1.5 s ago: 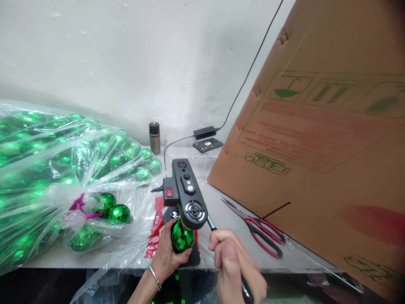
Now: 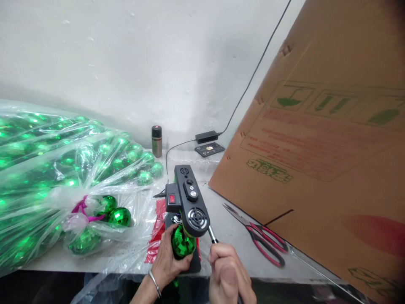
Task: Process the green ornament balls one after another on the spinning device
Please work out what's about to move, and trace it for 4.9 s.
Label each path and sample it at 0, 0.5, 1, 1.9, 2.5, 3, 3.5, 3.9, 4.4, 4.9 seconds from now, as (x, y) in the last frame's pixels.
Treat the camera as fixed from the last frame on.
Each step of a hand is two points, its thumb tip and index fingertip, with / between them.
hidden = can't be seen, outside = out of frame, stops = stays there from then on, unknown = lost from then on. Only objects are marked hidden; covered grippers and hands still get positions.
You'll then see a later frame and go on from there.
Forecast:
green faceted ornament ball: (120, 218) (120, 218) (120, 218) (120, 218) (130, 208) (166, 236) (181, 241) (184, 241) stops
left hand: (185, 254)/(177, 226) (186, 252)/(177, 225) (187, 251)/(179, 224) (158, 263)/(153, 244) (137, 214)/(127, 197) (165, 233)/(163, 223) (182, 251)/(176, 225) (189, 252)/(178, 224) stops
right hand: (223, 259)/(209, 279) (227, 258)/(211, 280) (224, 261)/(208, 282) (223, 249)/(215, 277) (225, 252)/(214, 283) (225, 248)/(215, 279) (224, 250)/(216, 280) (226, 251)/(215, 280) (232, 254)/(217, 286) (231, 256)/(215, 287)

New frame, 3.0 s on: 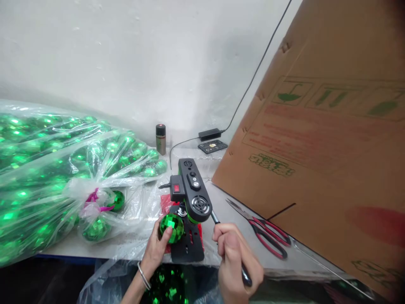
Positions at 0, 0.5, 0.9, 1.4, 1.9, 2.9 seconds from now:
green faceted ornament ball: (171, 228) (185, 233) (188, 233) stops
left hand: (170, 225)/(168, 217) (187, 243)/(180, 218) (193, 244)/(182, 218) stops
right hand: (227, 232)/(217, 259) (226, 235)/(218, 261) (227, 234)/(217, 260) (232, 235)/(219, 265) (232, 237)/(218, 266) (230, 238)/(215, 267)

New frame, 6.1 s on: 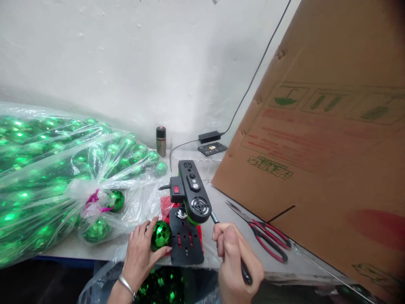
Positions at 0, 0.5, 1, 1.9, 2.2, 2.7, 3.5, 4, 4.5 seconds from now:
green faceted ornament ball: (160, 236) (157, 229) (177, 230) (186, 237) (186, 238) (188, 239) (189, 239) stops
left hand: (166, 240)/(157, 219) (156, 224)/(152, 218) (183, 234)/(167, 217) (193, 244)/(180, 223) (193, 244)/(180, 224) (192, 245)/(181, 224) (193, 246)/(182, 224) stops
right hand: (229, 226)/(219, 261) (226, 225)/(212, 252) (227, 228)/(213, 253) (224, 236)/(213, 260) (225, 240)/(212, 263) (230, 238)/(217, 269) (225, 240)/(213, 267) (229, 242)/(215, 267) (227, 243)/(213, 266)

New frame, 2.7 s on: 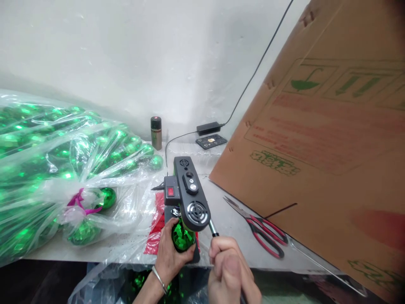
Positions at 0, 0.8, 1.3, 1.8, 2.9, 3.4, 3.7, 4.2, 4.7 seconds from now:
green faceted ornament ball: (107, 198) (107, 198) (107, 198) (107, 198) (107, 198) (119, 195) (144, 207) (175, 230) (181, 233)
left hand: (188, 242)/(176, 220) (189, 242)/(178, 220) (189, 242)/(179, 219) (190, 241)/(181, 219) (141, 235)/(144, 221) (128, 193)/(118, 187) (145, 199)/(142, 193) (178, 234)/(165, 213) (185, 240)/(173, 216)
right hand: (232, 251)/(215, 283) (225, 250)/(210, 277) (229, 253)/(212, 276) (227, 251)/(210, 274) unknown

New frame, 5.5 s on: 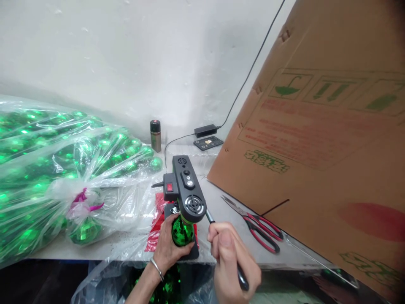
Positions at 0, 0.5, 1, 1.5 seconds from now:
right hand: (223, 231)/(211, 259) (222, 240)/(208, 265) (223, 240)/(208, 266) (218, 244)/(206, 265)

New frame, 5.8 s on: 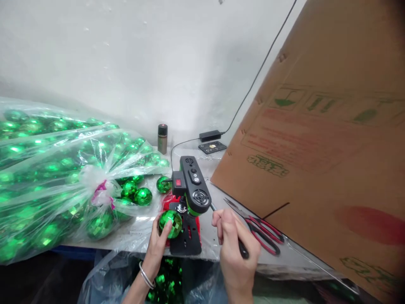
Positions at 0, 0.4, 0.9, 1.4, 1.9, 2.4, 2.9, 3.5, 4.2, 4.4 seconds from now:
green faceted ornament ball: (170, 225) (181, 226) (187, 228) stops
left hand: (169, 218)/(165, 211) (185, 232)/(172, 212) (191, 238)/(182, 214) (192, 236)/(184, 215) stops
right hand: (227, 208)/(217, 240) (226, 213)/(215, 241) (227, 216)/(216, 240) (226, 224)/(217, 251) (226, 228)/(214, 253) stops

